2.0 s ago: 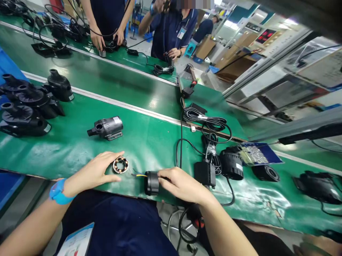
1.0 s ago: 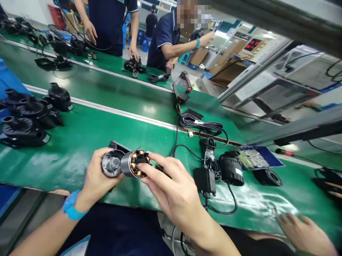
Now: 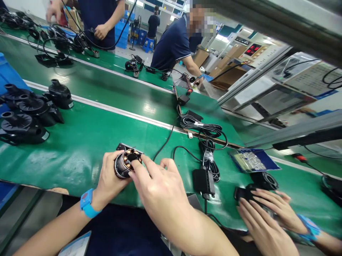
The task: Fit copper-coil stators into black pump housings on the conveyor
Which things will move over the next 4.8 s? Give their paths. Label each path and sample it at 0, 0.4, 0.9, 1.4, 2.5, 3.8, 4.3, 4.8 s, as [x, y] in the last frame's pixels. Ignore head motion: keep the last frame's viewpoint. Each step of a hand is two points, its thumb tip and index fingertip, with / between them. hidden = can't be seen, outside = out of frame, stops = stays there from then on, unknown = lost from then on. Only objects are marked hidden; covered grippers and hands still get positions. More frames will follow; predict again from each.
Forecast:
copper-coil stator: [129, 161] [125, 162] [121, 162] [113, 160] [127, 162] [131, 167] hidden hidden
black pump housing: [124, 164] [123, 163] [121, 163] [113, 160] [128, 161] [131, 166] [132, 162] [134, 165]
black round end cap: hidden hidden [145, 171] [139, 179] [168, 174] [149, 149] [142, 149] [138, 154]
left hand: [129, 167]/[123, 152] [129, 166]/[119, 152] [128, 167]/[117, 151] [124, 167]/[109, 150] [140, 170]/[126, 146] [136, 171]/[130, 170] [135, 172]/[136, 171] [133, 174]/[136, 168]

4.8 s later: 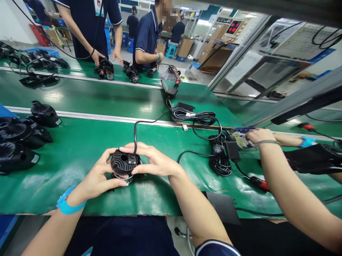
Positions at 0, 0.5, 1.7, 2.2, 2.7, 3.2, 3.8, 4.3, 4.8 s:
black pump housing: [123, 174] [126, 174] [121, 181] [123, 179] [120, 173] [113, 172] [101, 164] [103, 162] [104, 160]
black round end cap: [125, 162] [128, 165] [122, 174] [126, 172] [121, 167] [113, 166] [120, 169] stops
coiled black cable with control box: [193, 116] [193, 116] [193, 116] [193, 116] [193, 116] [193, 116] [187, 114] [205, 126] [208, 138]
left hand: [125, 183]/[127, 177] [134, 176]/[137, 136] [132, 181]/[124, 163] [136, 181]/[134, 157] [121, 190]/[120, 155] [111, 171]/[109, 155] [108, 168]/[125, 158] stops
right hand: [131, 177]/[119, 152] [133, 184]/[121, 149] [118, 191]/[132, 145] [122, 185]/[134, 145] [118, 187]/[132, 148] [142, 175]/[148, 139] [184, 120]/[186, 103] [209, 119]/[214, 114] [276, 153]/[316, 137]

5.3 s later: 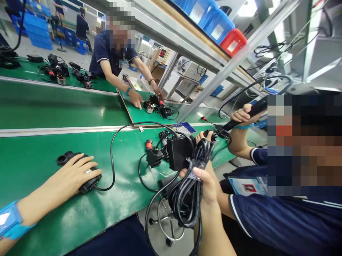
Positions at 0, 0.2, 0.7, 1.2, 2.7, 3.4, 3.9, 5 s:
black pump housing: [79, 171] [100, 164] [82, 157] [132, 148] [130, 152] stops
black round end cap: [90, 181] [104, 175] [91, 166] hidden [136, 159] hidden hidden hidden
coiled black cable with control box: [166, 156] [173, 176] [139, 166] [145, 160] stops
copper-coil stator: [150, 109] [150, 109] [150, 109] [150, 109] [95, 116] outside outside [45, 219]
black round end cap: hidden hidden hidden hidden [100, 106] [13, 182] outside [68, 240]
coiled black cable with control box: [165, 112] [165, 112] [165, 112] [165, 112] [155, 108] [114, 192] [105, 180] [105, 180]
left hand: [81, 178]/[100, 173] [101, 169]/[113, 171] [81, 160]/[99, 161] [134, 157]/[144, 156] [103, 119]/[92, 120] outside outside outside

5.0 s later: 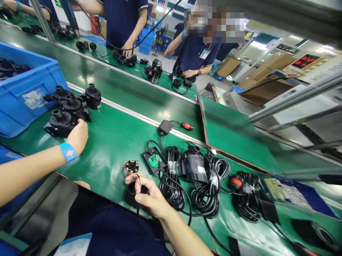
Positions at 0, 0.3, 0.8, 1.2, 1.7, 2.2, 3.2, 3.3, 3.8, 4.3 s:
copper-coil stator: [131, 169] [134, 168] [148, 172] [133, 161] [127, 159] [125, 153] [112, 171] [116, 171] [116, 178] hidden
black round end cap: [136, 195] [143, 198] [162, 222] [146, 206] [139, 199] [136, 187] [144, 172] [145, 166] [129, 157] [127, 163]
black pump housing: [61, 124] [81, 136] [122, 159] [129, 162] [127, 159] [126, 154] [113, 166] [118, 167] [115, 177] [115, 170]
right hand: [134, 198]/[138, 196] [139, 187]/[143, 198] [158, 224]/[164, 225] [141, 212]/[147, 212] [132, 216]/[134, 178] [131, 201]/[141, 176] [139, 186]/[148, 155] [134, 177]/[152, 147] [124, 171]/[132, 143] [130, 181]/[125, 142]

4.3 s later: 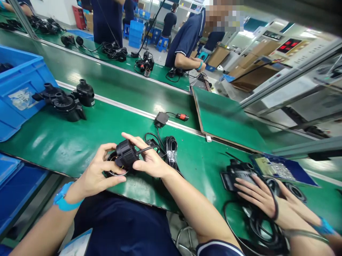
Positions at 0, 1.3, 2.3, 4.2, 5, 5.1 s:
black round end cap: [126, 154] [139, 143] [137, 150] hidden hidden hidden
coiled black cable with control box: [171, 154] [171, 154] [171, 154] [176, 165] [256, 184] [271, 191]
black pump housing: [115, 164] [128, 160] [128, 161] hidden hidden hidden
black junction box with red connector: [161, 119] [161, 119] [161, 119] [161, 119] [218, 111] [230, 116]
left hand: [123, 177]/[122, 174] [127, 175]/[120, 167] [125, 171]/[129, 162] unknown
right hand: [131, 171]/[123, 135] [141, 150]/[137, 137] [140, 159]/[136, 140] [169, 150]/[179, 138] [240, 182]/[264, 177] [252, 188]/[283, 188]

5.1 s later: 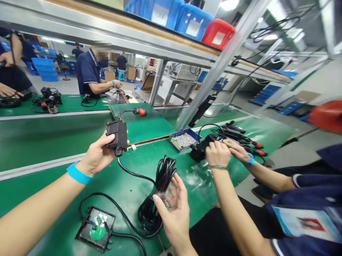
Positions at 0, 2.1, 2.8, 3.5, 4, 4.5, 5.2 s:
coiled black cable with control box: [158, 193] [180, 189] [172, 159] stops
black pump housing: hidden hidden [143, 172] [133, 165] stops
black junction box with red connector: [117, 136] [151, 167] [151, 167] hidden hidden hidden hidden
copper-coil stator with black cap: hidden hidden hidden [128, 128] [122, 134] [104, 161] [101, 166]
coiled black cable with control box: hidden hidden hidden [134, 111] [134, 111] [125, 116] [129, 116]
right hand: [157, 192]/[172, 174] [171, 197]/[177, 187] [176, 191]/[176, 178] [134, 125]/[140, 119] [116, 133]/[119, 131] [127, 125]/[128, 124] [127, 113]/[129, 114]

